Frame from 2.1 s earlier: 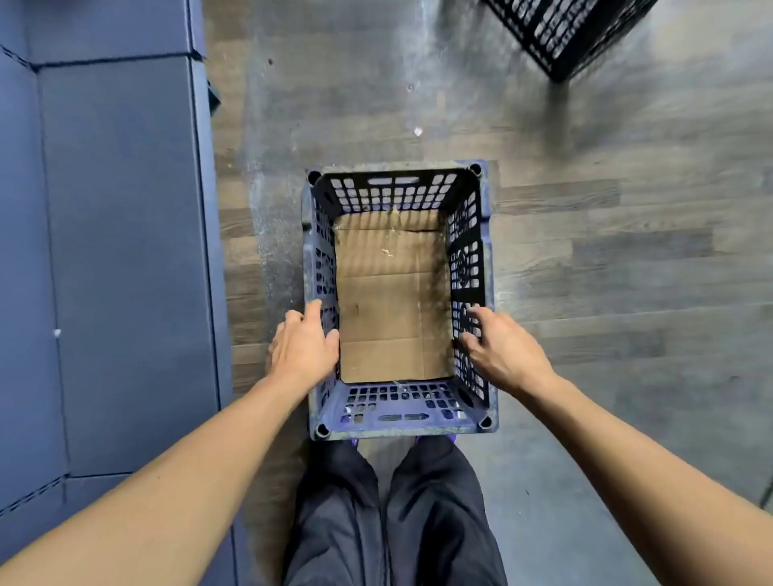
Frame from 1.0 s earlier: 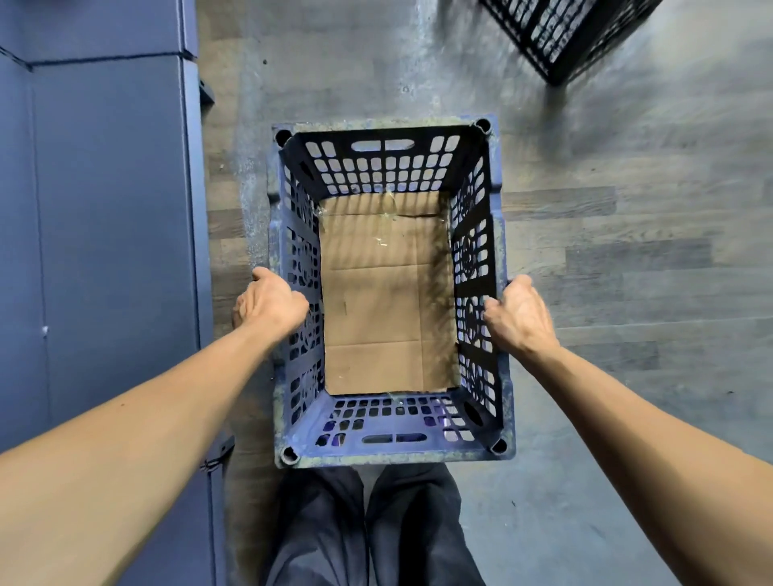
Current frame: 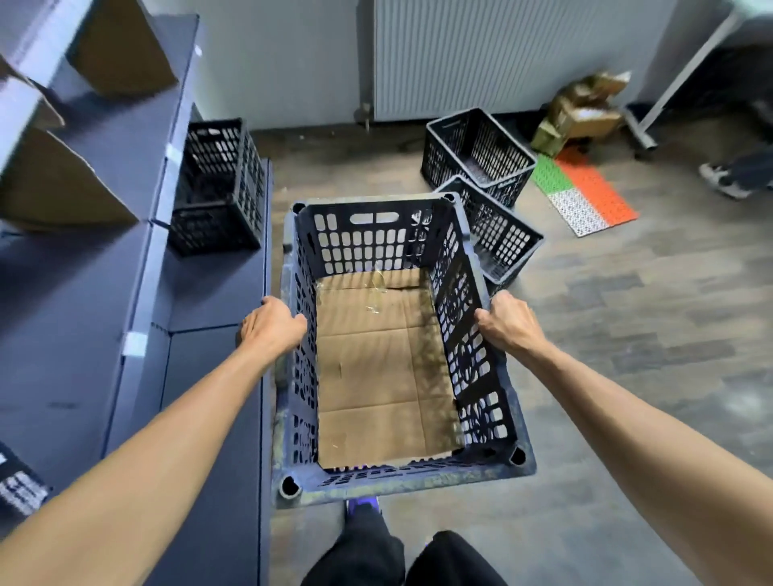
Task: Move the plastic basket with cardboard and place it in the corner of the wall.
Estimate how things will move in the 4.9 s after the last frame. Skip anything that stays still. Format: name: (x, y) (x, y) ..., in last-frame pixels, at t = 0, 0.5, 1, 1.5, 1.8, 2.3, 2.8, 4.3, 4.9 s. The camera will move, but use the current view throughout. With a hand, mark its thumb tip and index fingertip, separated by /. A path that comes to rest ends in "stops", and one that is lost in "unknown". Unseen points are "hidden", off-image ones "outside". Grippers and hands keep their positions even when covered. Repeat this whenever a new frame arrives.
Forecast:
dark blue plastic basket with cardboard: (393, 344) (380, 273) (390, 199) (375, 145) (350, 110) (334, 66) (336, 37) outside (296, 14)
left hand: (295, 316)/(261, 304) (278, 235)/(251, 219) (287, 159)/(284, 159) (283, 103)/(276, 105) (266, 68)/(260, 66) (259, 37)/(250, 27) (266, 16)/(262, 11) outside (259, 20)/(257, 26)
right hand: (484, 310)/(495, 317) (479, 230)/(485, 235) (478, 140)/(486, 144) (454, 93)/(461, 95) (426, 58)/(434, 65) (404, 25)/(411, 28) outside/(400, 3) outside outside

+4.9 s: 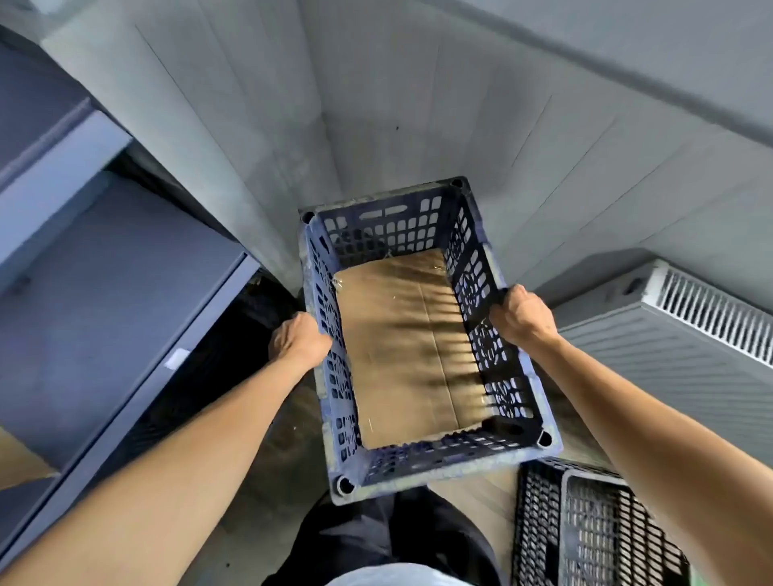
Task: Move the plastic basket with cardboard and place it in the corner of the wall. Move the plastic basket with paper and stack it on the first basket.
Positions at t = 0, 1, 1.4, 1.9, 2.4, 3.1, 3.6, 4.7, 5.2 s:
dark blue plastic basket with cardboard: (413, 338) (406, 333) (410, 330) (415, 324) (412, 324) (418, 312) (419, 305) (407, 297) (407, 297)
left hand: (325, 336)/(317, 341) (369, 336)/(367, 345) (384, 338)/(382, 345) (406, 337)/(400, 345) (411, 340)/(398, 348) (411, 353)/(407, 332) (415, 353)/(414, 344) (444, 367)/(441, 361) (469, 424)/(471, 415)
right hand: (499, 305)/(510, 306) (453, 284)/(456, 281) (446, 282)/(453, 275) (441, 276)/(449, 267) (455, 289)/(456, 268) (460, 338)/(458, 331) (446, 380)/(446, 368) (468, 385)/(468, 376) (477, 455)/(483, 447)

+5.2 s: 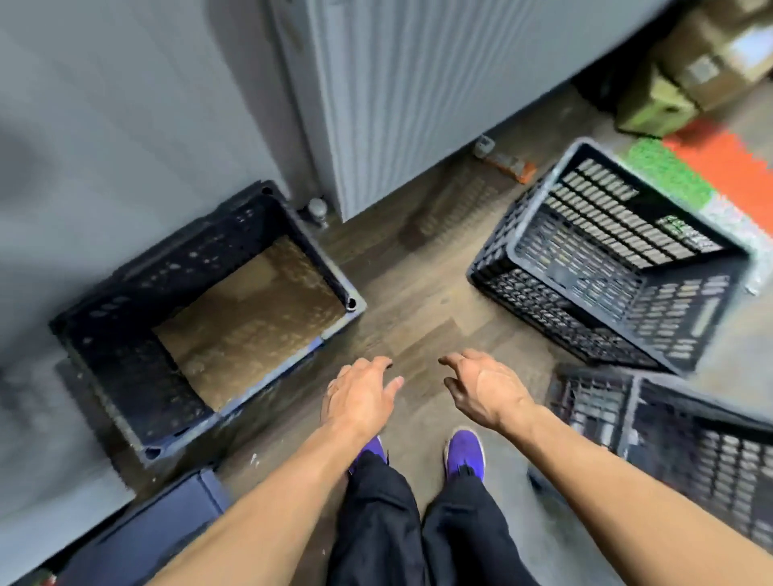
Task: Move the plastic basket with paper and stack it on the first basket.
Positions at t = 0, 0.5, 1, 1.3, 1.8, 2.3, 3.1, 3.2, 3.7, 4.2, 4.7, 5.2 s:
dark gray plastic basket with paper: (676, 441) (676, 441) (676, 441) (676, 441) (676, 441) (676, 441) (676, 441) (676, 441) (764, 475) (758, 457) (716, 431) (564, 330)
left hand: (400, 373)/(390, 356) (572, 447)/(551, 419) (691, 534)/(658, 500) (680, 542)/(646, 507) (624, 500)/(597, 469) (613, 513)/(599, 486) (657, 548)/(664, 529) (672, 565)/(675, 544) outside outside outside outside
right hand: (447, 378)/(440, 357) (593, 461)/(587, 433) (738, 576)/(721, 546) outside/(723, 571) (666, 555)/(655, 569) (641, 546)/(630, 551) (679, 562)/(666, 547) (696, 579)/(678, 556) outside outside outside outside

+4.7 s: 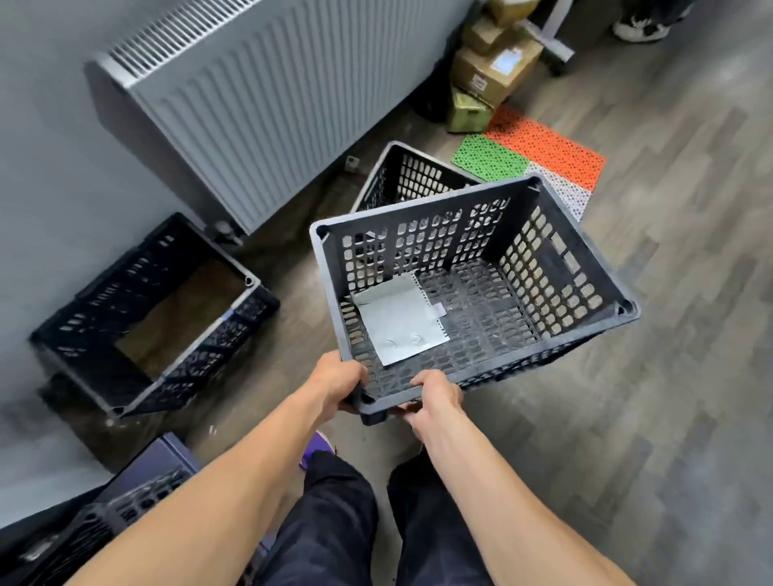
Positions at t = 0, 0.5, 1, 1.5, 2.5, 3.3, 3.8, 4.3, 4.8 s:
dark gray plastic basket with paper: (465, 296) (336, 254) (222, 258) (173, 273) (122, 285) (105, 288) (105, 295) (101, 296) (94, 285)
left hand: (362, 386)/(371, 370) (215, 385)/(221, 368) (127, 405)/(130, 393) (61, 435)/(65, 416) (37, 429)/(34, 427) (15, 415)/(16, 416) (0, 399)/(5, 405) outside outside
right hand: (412, 392)/(421, 385) (271, 378)/(279, 366) (218, 341)/(215, 335) (168, 375)/(165, 368) (119, 376)/(110, 375) (116, 340)/(163, 342) (192, 235)/(191, 226) (175, 223)/(153, 196) (167, 225)/(164, 200)

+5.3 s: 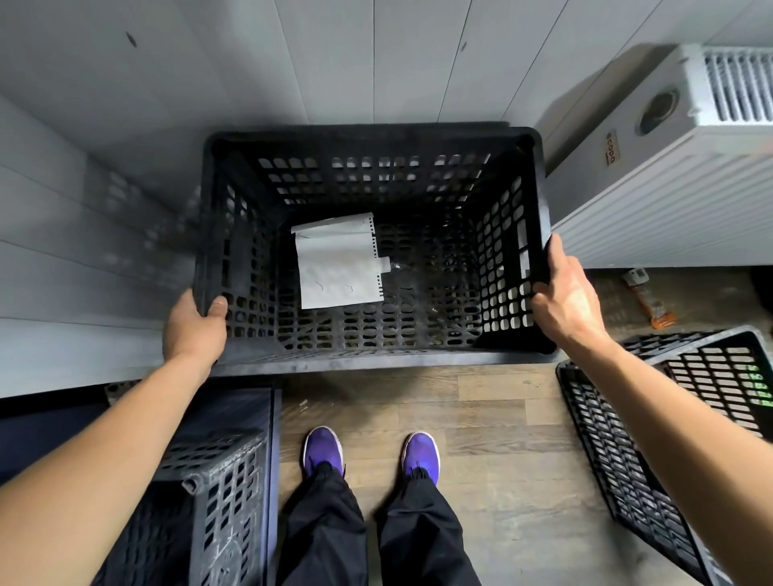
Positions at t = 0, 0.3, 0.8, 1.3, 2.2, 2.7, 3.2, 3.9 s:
left hand: (220, 295)/(217, 293) (222, 332)/(195, 315) (260, 347)/(220, 311) (388, 360)/(380, 355) (363, 357)/(359, 359) (360, 365)/(364, 362) (360, 373)/(372, 356) (245, 367)/(259, 353)
right hand: (544, 296)/(550, 241) (542, 312)/(559, 243) (541, 320)/(561, 256) (496, 356)/(509, 329) (487, 347)/(503, 348) (489, 358)/(501, 363) (485, 363)/(497, 358) (346, 367)/(370, 362)

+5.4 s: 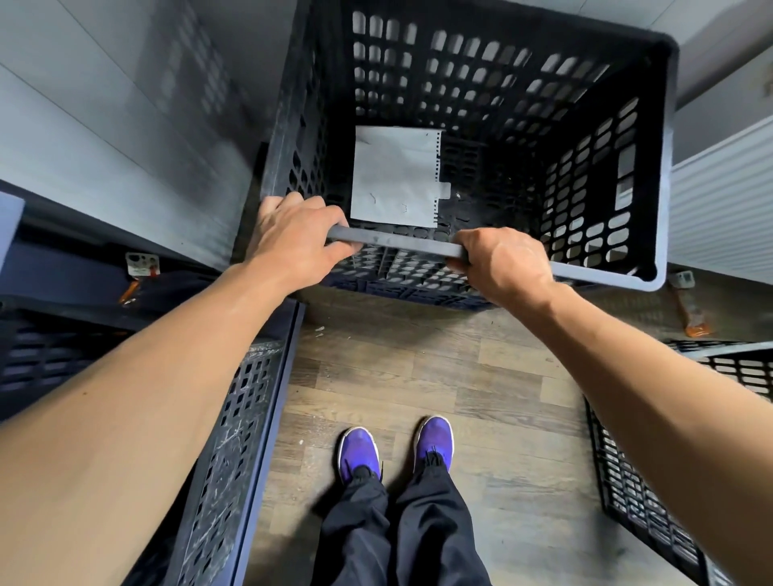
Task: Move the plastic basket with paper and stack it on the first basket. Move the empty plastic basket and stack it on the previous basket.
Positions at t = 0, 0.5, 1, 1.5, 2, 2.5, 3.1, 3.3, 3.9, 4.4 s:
dark gray plastic basket with paper: (465, 151) (464, 155) (455, 153) (406, 175) stops
empty black plastic basket: (682, 459) (682, 459) (682, 459) (682, 459) (682, 459) (682, 459) (682, 459) (682, 459) (736, 457) outside
left hand: (363, 234)/(350, 231) (364, 239)/(357, 237) (369, 251)/(361, 232) (506, 304)/(517, 270) (637, 420)/(646, 382) outside (698, 489)/(714, 474) (677, 471)/(689, 462) (688, 455)/(685, 463) (754, 492)/(764, 489)
right hand: (447, 253)/(458, 254) (445, 260)/(456, 262) (471, 273)/(466, 255) (565, 326)/(554, 284) (680, 441)/(671, 400) outside (736, 566)/(736, 548) (703, 535)/(712, 519) (697, 514)/(691, 496) outside

